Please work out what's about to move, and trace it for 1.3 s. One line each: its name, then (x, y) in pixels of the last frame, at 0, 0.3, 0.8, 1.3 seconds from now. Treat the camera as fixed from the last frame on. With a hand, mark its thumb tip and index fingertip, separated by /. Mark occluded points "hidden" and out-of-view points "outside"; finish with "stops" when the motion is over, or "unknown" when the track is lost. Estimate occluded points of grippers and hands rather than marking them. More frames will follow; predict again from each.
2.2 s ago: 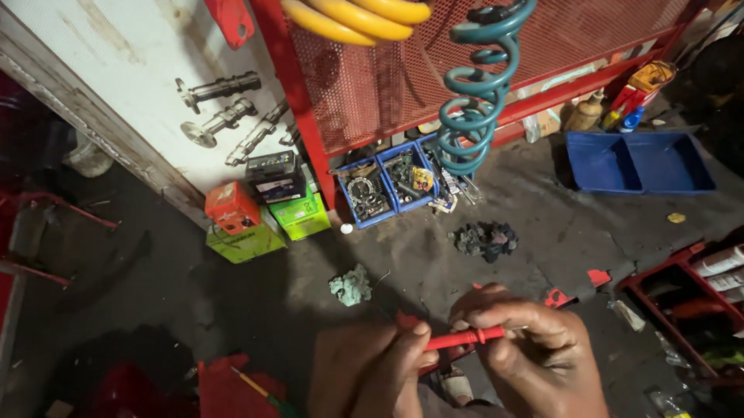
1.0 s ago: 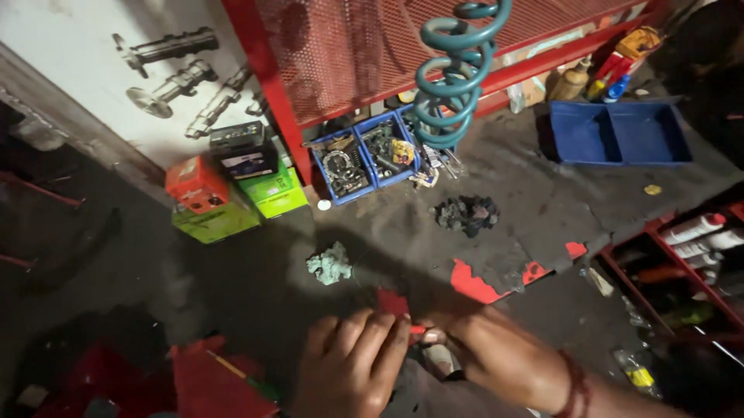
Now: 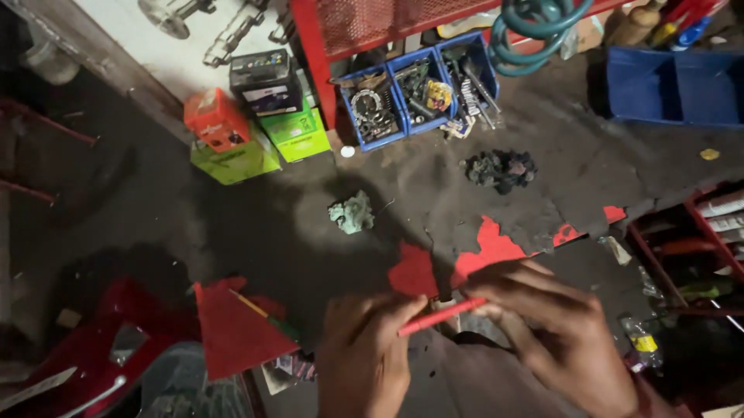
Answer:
red test probe: (442, 316) (480, 355) (518, 360) (550, 372)
left hand: (403, 315)/(415, 301) (466, 365)/(457, 342) (473, 352)/(458, 339) (499, 360)/(491, 360)
right hand: (485, 310)/(475, 289) (528, 352)/(532, 324) (566, 372)/(566, 342) (589, 395)/(568, 355)

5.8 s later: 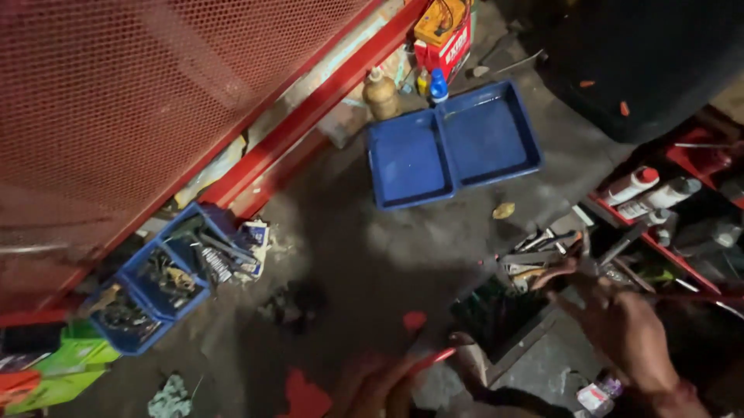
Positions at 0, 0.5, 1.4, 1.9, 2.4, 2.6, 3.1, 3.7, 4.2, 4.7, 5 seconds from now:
red test probe: (428, 361) outside outside outside outside outside outside outside outside outside outside
needle-nose pliers: (585, 265) outside outside outside outside outside outside outside outside outside outside
left hand: (423, 380)/(415, 363) outside outside outside outside outside outside outside outside outside outside
right hand: (597, 287)/(569, 276) outside outside outside outside outside outside outside outside outside outside

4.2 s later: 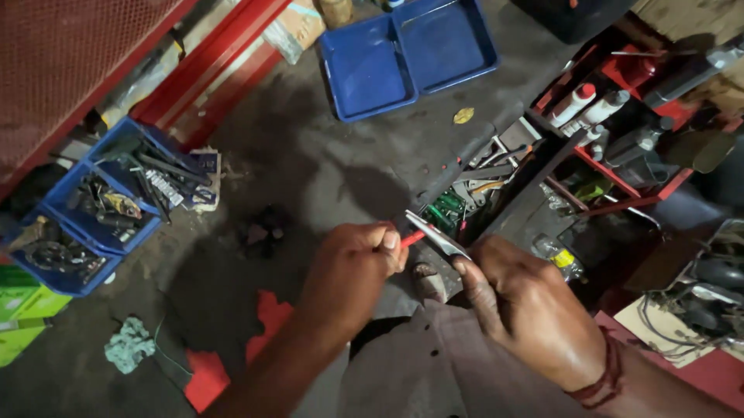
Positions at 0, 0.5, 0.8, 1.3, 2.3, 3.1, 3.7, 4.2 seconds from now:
red test probe: (408, 240) (395, 266) (394, 261) (407, 271) (393, 283) (408, 293) (397, 226) (380, 214)
needle-nose pliers: (457, 252) (450, 275) (449, 297) (451, 282) (470, 281) (459, 297) (417, 237) (404, 222)
left hand: (397, 238)/(393, 267) (391, 281)/(381, 254) (390, 276)/(380, 260) (411, 291)/(391, 270) (371, 297)/(352, 286) (383, 312)/(388, 303) (389, 240)/(377, 227) (374, 222)/(373, 227)
right hand: (463, 269)/(480, 281) (468, 293)/(461, 311) (466, 310)/(455, 307) (461, 300)/(461, 317) (491, 300)/(469, 312) (496, 300)/(485, 298) (427, 245)/(432, 260) (408, 235)/(422, 248)

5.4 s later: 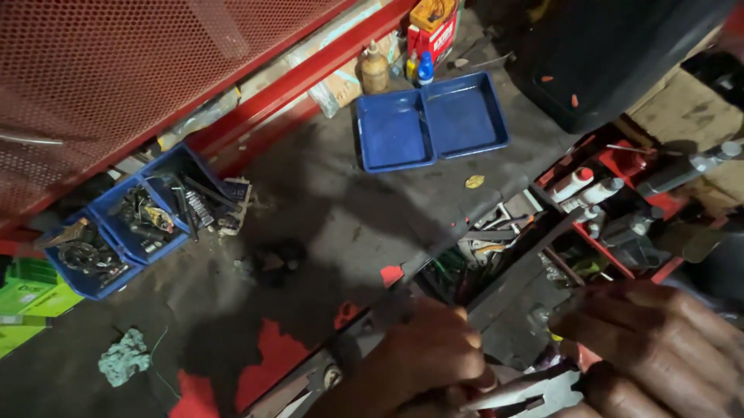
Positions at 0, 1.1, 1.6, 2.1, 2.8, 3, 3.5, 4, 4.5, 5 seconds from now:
red test probe: hidden (440, 294) (388, 295) (452, 277) (446, 258) (440, 256) (433, 265) (437, 272) (446, 269) (444, 274)
needle-nose pliers: (551, 390) (509, 304) (499, 290) (516, 283) (484, 278) (475, 277) (480, 289) (467, 296) (465, 293) (460, 295)
left hand: (484, 400)/(475, 390) (445, 308)/(435, 295) (410, 294)/(410, 282) (437, 301)/(444, 259) (433, 283)/(427, 250) (426, 288)/(425, 254) (419, 279)/(420, 287) (424, 301)/(424, 267) (440, 299)/(435, 261) (437, 302)/(432, 271)
right hand: (544, 414)/(600, 383) (526, 323)/(506, 323) (521, 305)/(496, 321) (530, 305)/(503, 284) (493, 301)/(489, 320) (478, 297)/(481, 326) (481, 303)/(489, 311) (485, 305)/(473, 332) (459, 320)/(466, 307) (442, 310)/(450, 327)

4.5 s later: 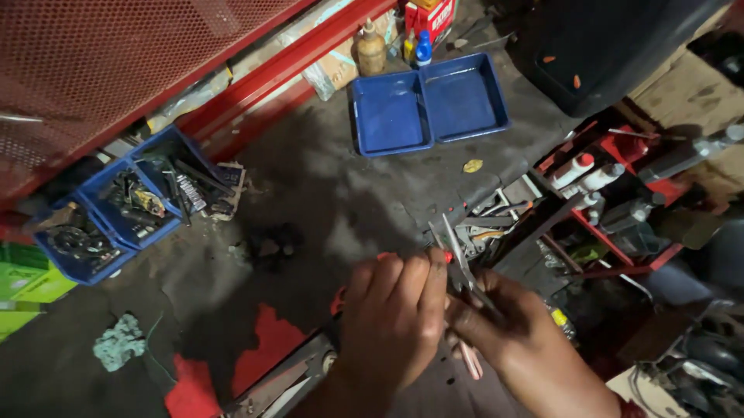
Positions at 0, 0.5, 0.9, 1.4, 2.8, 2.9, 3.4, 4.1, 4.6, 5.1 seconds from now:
red test probe: (445, 258) (443, 263) (437, 262) (456, 302) (431, 321) (427, 320) (417, 308) (428, 300) (432, 296) (436, 293)
needle-nose pliers: (464, 282) (459, 284) (466, 280) (481, 311) (500, 339) (493, 334) (466, 318) (458, 299) (452, 303) (455, 296)
left hand: (438, 288)/(434, 250) (436, 292)/(430, 260) (429, 280)/(426, 280) (437, 298)/(447, 315) (447, 333)/(413, 309) (444, 330)/(409, 310) (432, 319)/(398, 303) (432, 313)/(408, 305) (436, 324)/(428, 311) (443, 329)/(431, 305)
right hand: (458, 309)/(465, 296) (440, 299)/(448, 316) (434, 287)/(441, 277) (446, 326)/(460, 294) (474, 372)/(480, 319) (483, 372)/(486, 323) (472, 341)/(460, 309) (448, 322)/(447, 279) (446, 320)/(443, 297) (450, 310)/(452, 297)

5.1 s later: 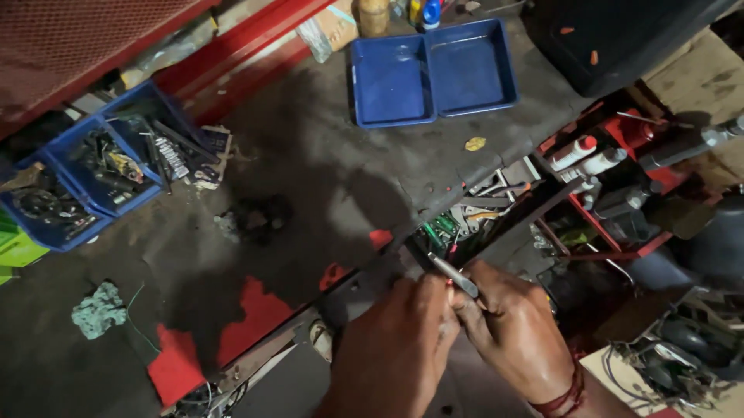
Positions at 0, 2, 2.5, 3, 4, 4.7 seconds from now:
red test probe: (449, 283) (368, 276) (421, 263) (402, 273) (397, 275) (324, 308)
needle-nose pliers: (467, 287) (448, 339) (460, 338) (470, 337) (458, 332) (436, 268)
left hand: (454, 322)/(442, 296) (328, 261)/(343, 248) (387, 240)/(395, 224) (385, 244)/(392, 231) (375, 240)/(395, 249) (313, 297)/(333, 288)
right hand: (460, 301)/(464, 288) (468, 360)/(430, 326) unknown

